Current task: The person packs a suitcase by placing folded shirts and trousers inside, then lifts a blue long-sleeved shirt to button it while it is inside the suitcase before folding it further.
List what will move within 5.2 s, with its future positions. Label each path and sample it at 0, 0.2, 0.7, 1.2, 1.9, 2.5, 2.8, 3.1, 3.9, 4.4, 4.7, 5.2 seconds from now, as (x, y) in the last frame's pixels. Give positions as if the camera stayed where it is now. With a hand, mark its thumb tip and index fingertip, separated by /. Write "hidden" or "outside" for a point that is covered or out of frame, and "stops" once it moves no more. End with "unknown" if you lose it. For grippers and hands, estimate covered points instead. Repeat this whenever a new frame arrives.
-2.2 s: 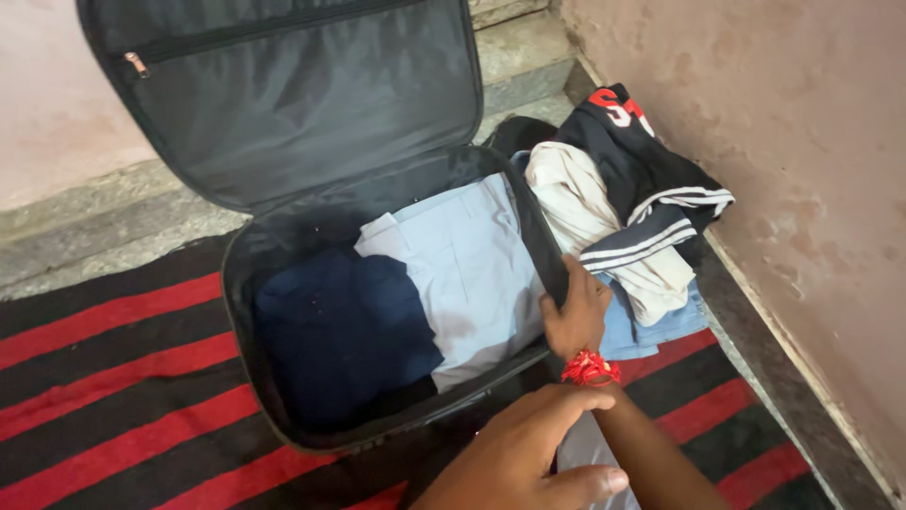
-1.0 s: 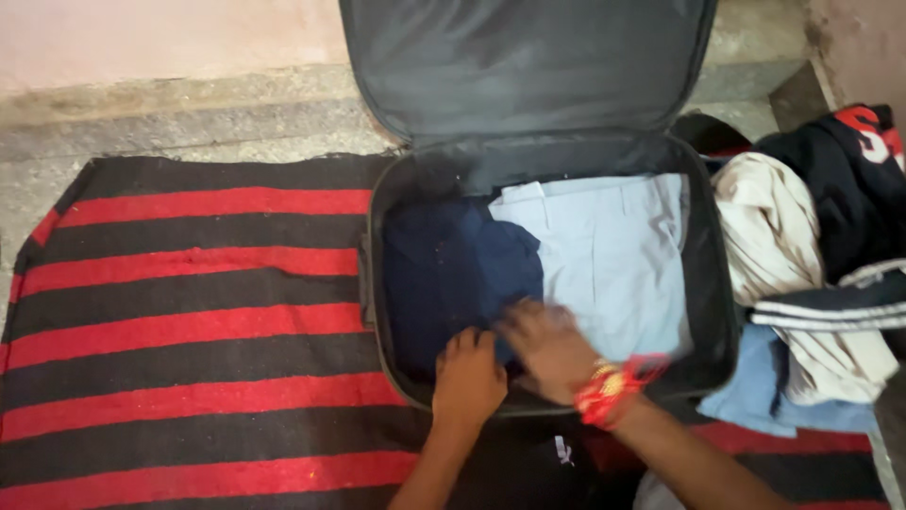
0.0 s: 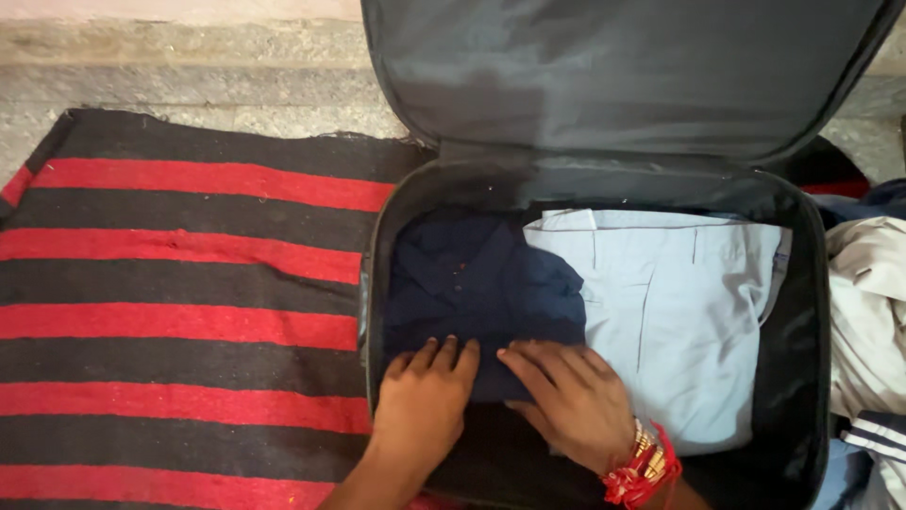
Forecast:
navy blue long-sleeved shirt: (481, 300) (486, 306) (598, 262) (574, 321) (565, 328) (563, 331) (564, 335) (561, 332) (563, 332) (567, 331) (589, 339) (573, 412)
left hand: (450, 390)/(469, 341) (448, 389)/(473, 334) (522, 321)/(555, 265) (539, 413)/(558, 379) (499, 307)/(476, 267) (496, 306)/(489, 294) (494, 306)/(479, 279) (517, 313)/(491, 272) (508, 315)/(508, 293) (507, 306)/(508, 285) (510, 402)/(517, 372) outside
right hand: (523, 404)/(509, 355) (570, 378)/(526, 343) (721, 330)/(660, 276) (623, 438)/(596, 373) (621, 301)/(649, 255) (620, 301)/(639, 291) (625, 307)/(643, 298) (606, 315)/(639, 280) (625, 306)/(678, 256) (645, 303)/(657, 287) (697, 407)/(719, 394) outside

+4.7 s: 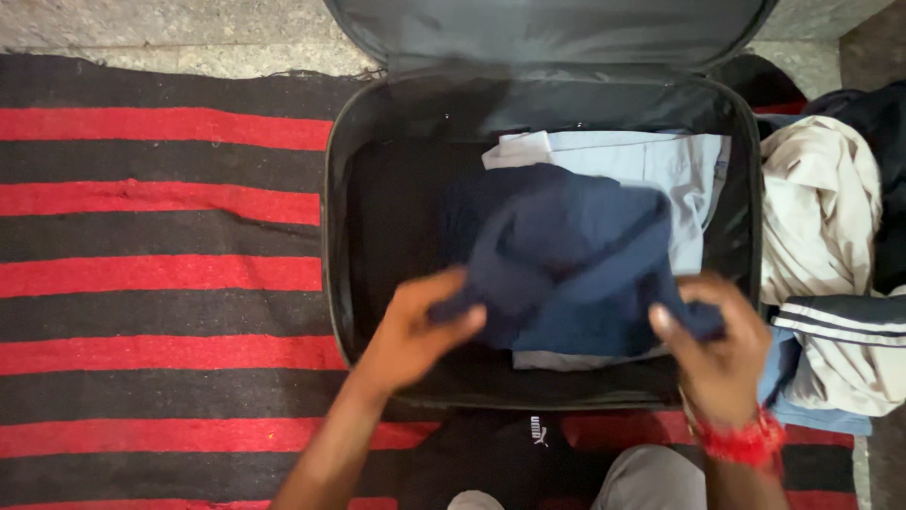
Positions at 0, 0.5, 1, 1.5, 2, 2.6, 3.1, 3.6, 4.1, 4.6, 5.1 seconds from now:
navy blue long-sleeved shirt: (555, 262) (543, 336) (544, 309) (543, 298) (542, 300) (537, 304) (541, 302) (540, 241) (536, 213) (531, 226) (526, 232)
left hand: (479, 322)/(486, 294) outside/(490, 497) (442, 357)/(477, 325) (464, 288)/(475, 276) (451, 284)/(473, 268) (442, 263)/(464, 243) (443, 263)/(463, 245) (432, 129)/(439, 114) (461, 127)/(425, 89) (498, 337)/(496, 291) (461, 172)/(467, 175)
right hand: (655, 316)/(675, 302) outside/(613, 491) (630, 322)/(632, 279) (613, 264)/(635, 232) (628, 256)/(636, 238) (624, 298)/(587, 266) (639, 265)/(623, 239) (651, 103)/(664, 119) (639, 99)/(664, 99) (567, 298)/(600, 255) (627, 149)/(622, 139)

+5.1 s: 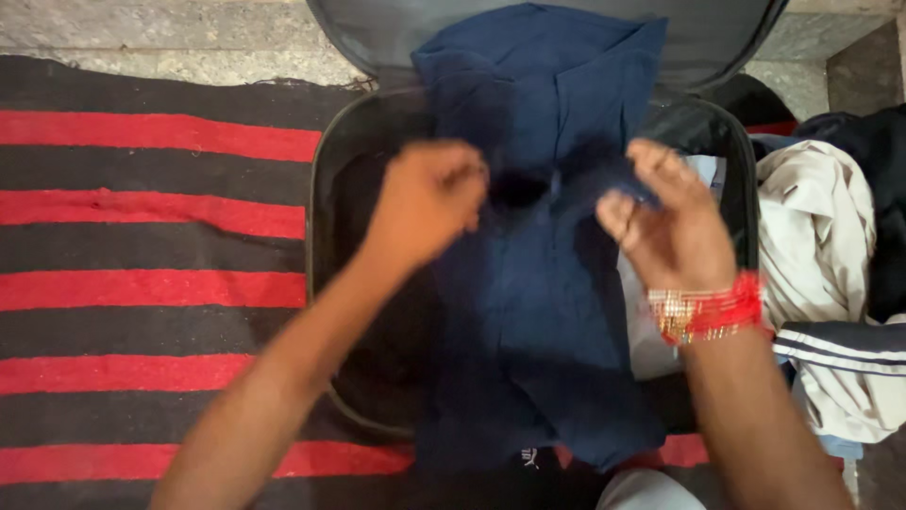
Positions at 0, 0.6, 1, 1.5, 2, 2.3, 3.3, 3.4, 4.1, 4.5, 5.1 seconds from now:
navy blue long-sleeved shirt: (538, 248) (557, 236) (556, 238) (597, 256) (595, 278) (583, 277) (608, 251) (603, 253) (600, 246) (553, 247) (421, 299)
left hand: (472, 184)/(477, 187) (543, 193)/(545, 154) (588, 263)/(539, 216) (584, 275)/(592, 246) (835, 368)/(843, 368) (635, 163)/(596, 136) (724, 93)/(714, 76) (726, 100)/(713, 76) (525, 132)/(469, 105) (504, 122)/(489, 103) (422, 420)/(362, 375)
right hand: (648, 164)/(642, 153) (621, 311)/(627, 295) (604, 389)/(610, 354) (571, 452)/(611, 396) outside outside outside/(882, 507) outside/(847, 488) (562, 441)/(588, 406) (561, 380)/(576, 344) (428, 200)/(377, 110)

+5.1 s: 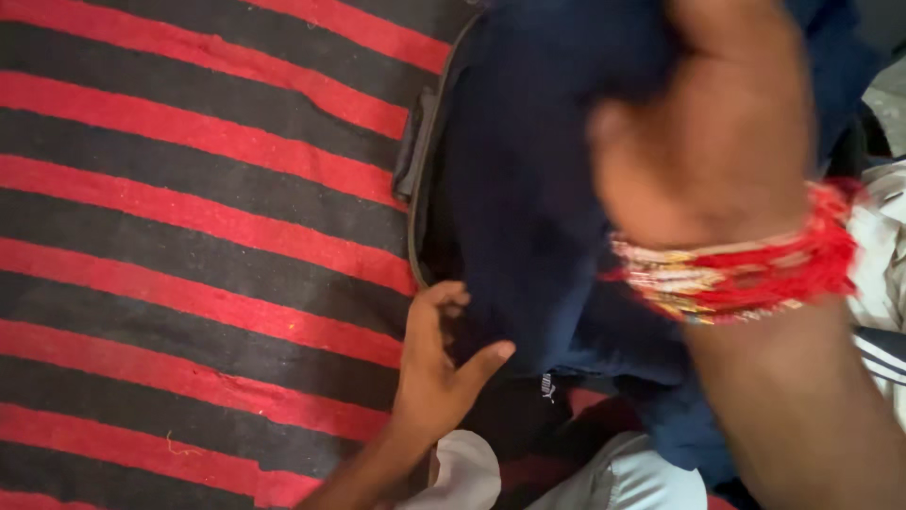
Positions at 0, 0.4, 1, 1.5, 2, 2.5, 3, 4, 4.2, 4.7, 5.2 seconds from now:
navy blue long-sleeved shirt: (580, 213) (610, 251) (598, 223) (601, 220) (612, 222) (646, 249) (672, 317) outside outside outside outside
left hand: (512, 341)/(468, 284) (371, 305)/(367, 278) (340, 332)/(331, 306) (289, 351)/(275, 333) (353, 374)/(323, 368) (480, 396)/(500, 385) (478, 448)/(502, 446) unknown
right hand: (648, 108)/outside (432, 71)/(430, 28) (617, 58)/(663, 9) outside (659, 174)/(666, 129) (623, 411)/(623, 382) (701, 498)/(680, 458) unknown

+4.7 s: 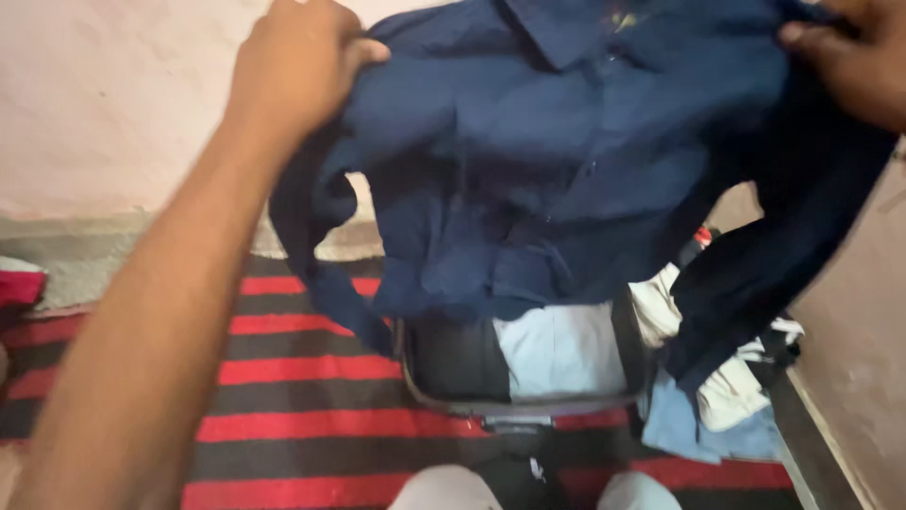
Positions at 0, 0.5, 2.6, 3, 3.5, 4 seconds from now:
navy blue long-sleeved shirt: (559, 149) (557, 122) (519, 301) (512, 271) (497, 271) (509, 283)
left hand: (351, 10)/(336, 9) outside (285, 145)/(291, 164) (363, 157)/(349, 174) (388, 201)/(374, 190) (456, 397)/(420, 385)
right hand: (798, 30)/(801, 24) (792, 11)/(796, 9) unknown

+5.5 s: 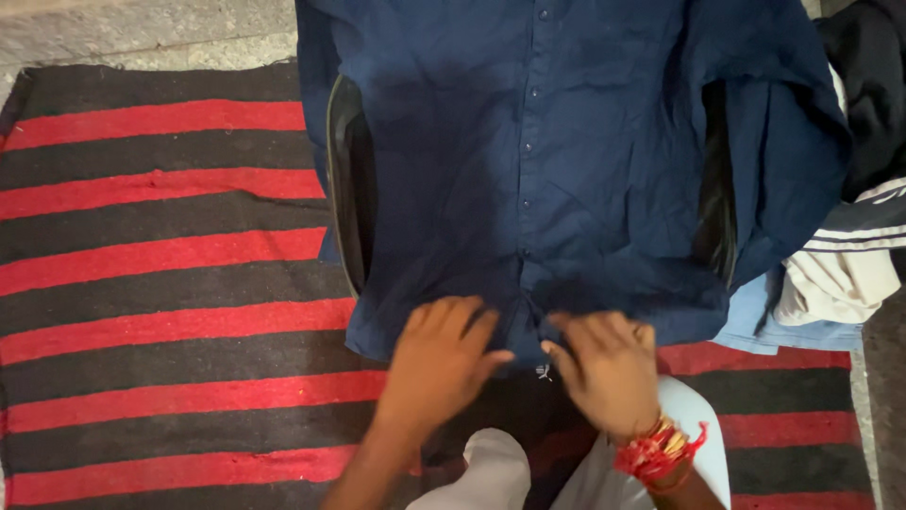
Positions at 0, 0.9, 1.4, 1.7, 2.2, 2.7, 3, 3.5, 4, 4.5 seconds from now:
navy blue long-sleeved shirt: (531, 149) (527, 163) (526, 164) (524, 170) (532, 173) stops
left hand: (506, 359)/(490, 315) (533, 327)/(515, 302) (535, 315)/(526, 323) (531, 313)/(529, 315) (536, 316)/(535, 311) (534, 314)/(532, 308) (530, 316)/(526, 311) (544, 323)/(528, 319) (530, 273)/(534, 270) (535, 271)/(530, 267)
right hand: (548, 347)/(558, 315) (545, 307)/(550, 304) (549, 300)/(555, 295) (551, 306)/(552, 303) (551, 309)/(553, 301) (565, 302)/(559, 295) (598, 309)/(599, 292) (545, 258)/(553, 254) (555, 260)/(557, 262) (553, 263)/(546, 265)

